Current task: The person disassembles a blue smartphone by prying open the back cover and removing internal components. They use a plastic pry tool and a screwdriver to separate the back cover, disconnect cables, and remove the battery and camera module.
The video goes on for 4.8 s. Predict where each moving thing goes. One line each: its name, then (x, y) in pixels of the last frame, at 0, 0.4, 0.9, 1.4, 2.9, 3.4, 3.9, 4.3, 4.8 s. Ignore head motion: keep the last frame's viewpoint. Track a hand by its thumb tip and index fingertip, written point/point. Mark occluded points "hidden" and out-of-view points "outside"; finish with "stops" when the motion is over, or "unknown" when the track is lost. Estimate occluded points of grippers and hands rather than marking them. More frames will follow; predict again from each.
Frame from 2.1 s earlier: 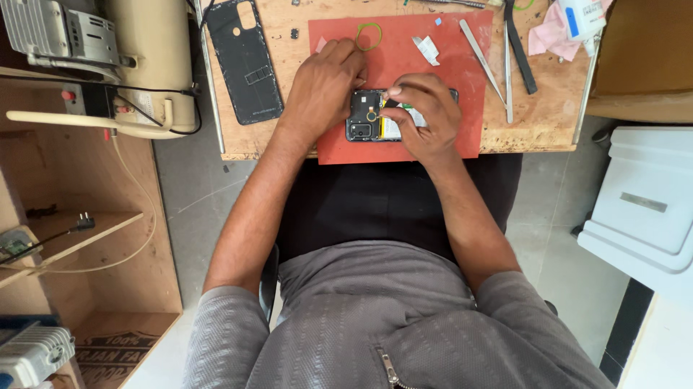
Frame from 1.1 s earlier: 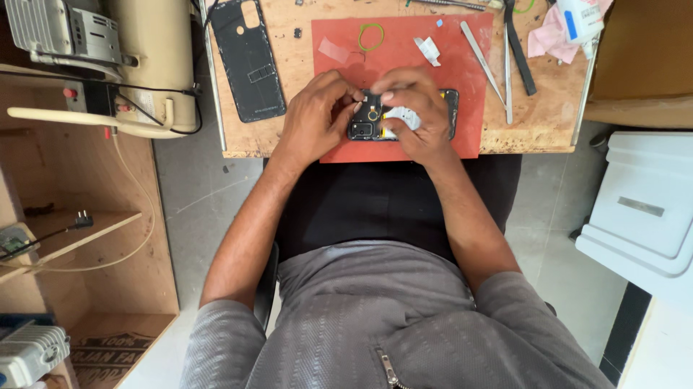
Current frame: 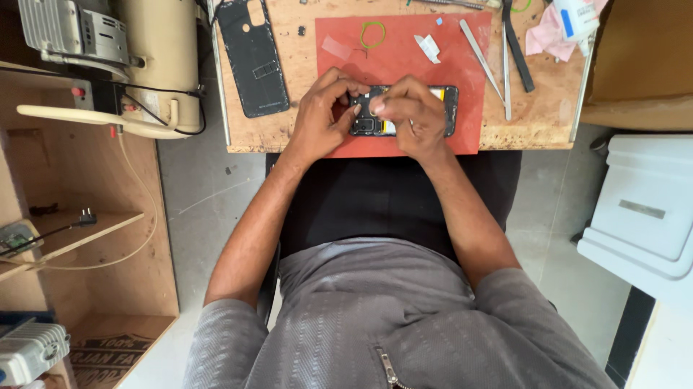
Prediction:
black and purple screwdriver: (378, 104) (380, 103) (378, 105) (380, 103) (419, 109) (410, 114) (385, 125) (381, 125) (394, 114)
left hand: (354, 111)/(365, 91) (355, 115)/(365, 93) (356, 114)/(365, 93) (357, 116)/(365, 94) (374, 138)/(365, 83) stops
right hand: (380, 104)/(377, 101) (379, 104)/(381, 95) (380, 107)/(382, 99) (384, 104)/(385, 99) (403, 116)/(452, 82) (392, 121)/(429, 93) (390, 123)/(395, 116) (384, 124)/(381, 122) (389, 129)/(400, 109)

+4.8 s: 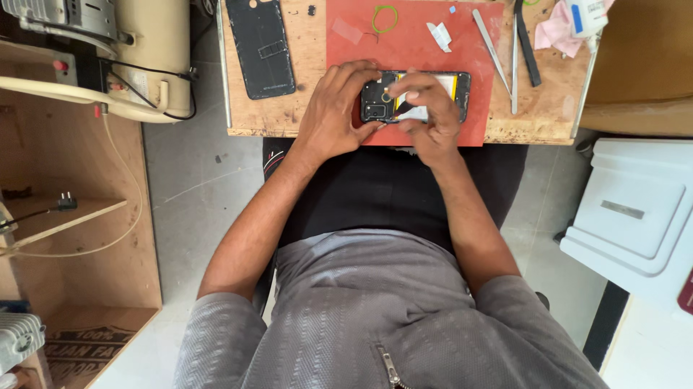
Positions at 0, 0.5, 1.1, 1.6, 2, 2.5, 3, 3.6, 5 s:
black and purple screwdriver: (404, 106) (405, 103) (410, 109) (409, 112) (415, 110) (415, 106) (414, 109) (412, 98) (447, 86)
left hand: (379, 127)/(376, 76) (381, 128)/(377, 74) (381, 124)/(377, 79) (381, 125)/(377, 83) (382, 127)/(379, 86) (381, 128)/(378, 90) (379, 123)/(381, 85) (383, 126)/(382, 92) (379, 135)/(385, 128)
right hand: (398, 121)/(411, 101) (387, 107)/(408, 82) (397, 116)/(418, 92) (393, 112)/(412, 99) (405, 107)/(414, 97) (412, 104)/(423, 91) (412, 107)/(426, 94) (399, 99)/(421, 78) (441, 93)/(480, 48)

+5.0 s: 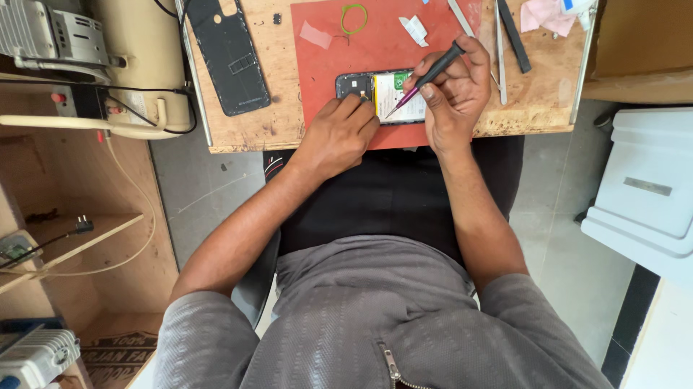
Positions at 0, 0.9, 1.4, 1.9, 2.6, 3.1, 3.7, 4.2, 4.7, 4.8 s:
black and purple screwdriver: (427, 78) (413, 84) (401, 92) (406, 92) (425, 84) (428, 82) (400, 97) (381, 115) (378, 106) (384, 106)
left hand: (364, 134)/(368, 126) (354, 123)/(354, 116) (359, 129)/(362, 116) (371, 129)/(370, 121) (373, 132)/(371, 130) (368, 142)/(374, 125) (365, 131)/(358, 100) (366, 132)/(360, 99) (365, 131)/(366, 109) (365, 131)/(367, 111)
right hand: (420, 86)/(458, 35) (405, 92)/(437, 51) (395, 101)/(420, 64) (400, 102)/(427, 66) (416, 94)/(452, 53) (418, 92)/(455, 49) (397, 105)/(422, 72) (371, 119)/(390, 100) (368, 121)/(383, 91) (374, 113)/(388, 87)

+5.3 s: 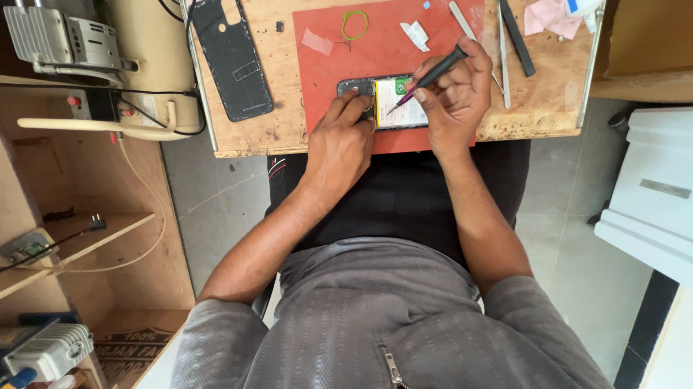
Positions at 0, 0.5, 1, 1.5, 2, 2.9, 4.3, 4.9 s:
black and purple screwdriver: (428, 79) (438, 77) (439, 78) (418, 60) (375, 52) (350, 58) (352, 63) (377, 65)
left hand: (368, 127)/(368, 126) (365, 138)/(372, 116) (351, 121)/(361, 110) (337, 74)/(339, 71) (359, 127)/(343, 73) (359, 151)/(342, 68) (348, 84)/(341, 72) (346, 87)/(342, 78)
right hand: (414, 88)/(460, 43) (422, 89)/(472, 38) (425, 90)/(475, 40) (399, 76)/(448, 26) (367, 63)/(389, 22) (348, 51)/(341, 25) (354, 57)/(345, 39) (366, 72)/(389, 37)

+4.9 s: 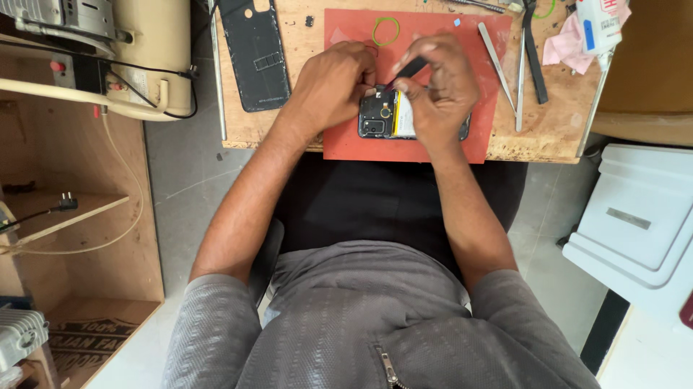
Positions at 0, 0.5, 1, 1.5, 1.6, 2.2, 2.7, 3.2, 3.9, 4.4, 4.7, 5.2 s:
black and purple screwdriver: (406, 73) (379, 89) (373, 83) (374, 84) (374, 79) (374, 82) (396, 90) (386, 110) (389, 98) (376, 108) (383, 98) (385, 95)
left hand: (364, 91)/(362, 82) (364, 68)/(363, 60) (355, 74)/(353, 65) (360, 108)/(360, 89) (359, 108)/(357, 92) (356, 104)/(360, 90) (354, 107)/(366, 90) (355, 106)/(367, 89) (366, 137)/(366, 125) (351, 139)/(349, 134) (316, 118)/(318, 111) (339, 104)/(352, 91)
right hand: (392, 79)/(422, 48) (368, 97)/(382, 77) (383, 92)/(375, 78) (381, 87)/(371, 70) (370, 80)/(375, 58) (367, 87)/(371, 61) (384, 99)/(402, 66) (364, 121)/(385, 100) (376, 105)/(390, 83) (371, 121)/(373, 101) (382, 109)/(380, 91) (388, 104)/(384, 74)

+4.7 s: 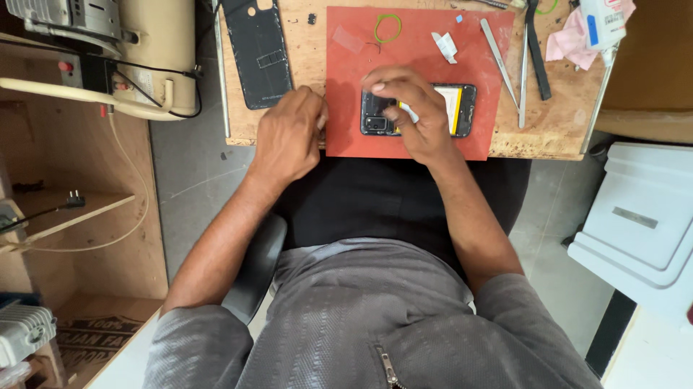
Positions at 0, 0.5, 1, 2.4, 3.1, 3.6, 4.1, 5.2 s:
black and purple screwdriver: (383, 102) (385, 98) (388, 95) (374, 107) (366, 111) (367, 110) (377, 101) (401, 97)
left hand: (317, 121)/(319, 114) (339, 107)/(353, 94) (340, 108)/(354, 94) (343, 108)/(351, 93) (347, 105)/(354, 92) (345, 106)/(353, 94) (349, 110)/(358, 97) (355, 115)/(364, 101)
right hand: (383, 112)/(381, 94) (389, 107)/(384, 77) (378, 102)/(392, 73) (383, 102)/(369, 81) (367, 113)/(356, 105) (360, 113)/(361, 95) (375, 106)/(367, 88) (395, 100)/(409, 74)

